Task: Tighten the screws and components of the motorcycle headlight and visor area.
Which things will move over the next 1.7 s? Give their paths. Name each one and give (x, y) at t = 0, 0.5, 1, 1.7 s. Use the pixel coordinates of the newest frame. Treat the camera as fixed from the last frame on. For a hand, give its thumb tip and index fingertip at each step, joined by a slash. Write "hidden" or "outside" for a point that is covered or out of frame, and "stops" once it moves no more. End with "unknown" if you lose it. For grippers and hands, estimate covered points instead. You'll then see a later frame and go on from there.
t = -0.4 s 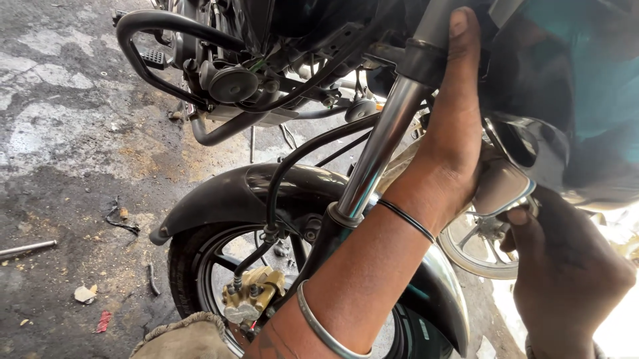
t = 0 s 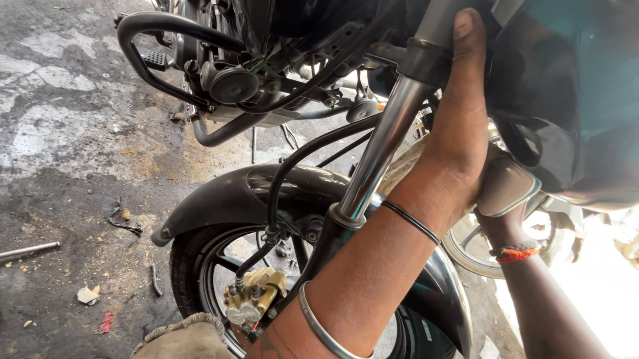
left hand: (459, 31)/(494, 12) (458, 30)/(541, 33) (462, 24)/(498, 4) (462, 35)/(485, 22)
right hand: (482, 173)/(487, 166) (523, 210)/(530, 202) (482, 176)/(488, 167) (519, 209)/(529, 189)

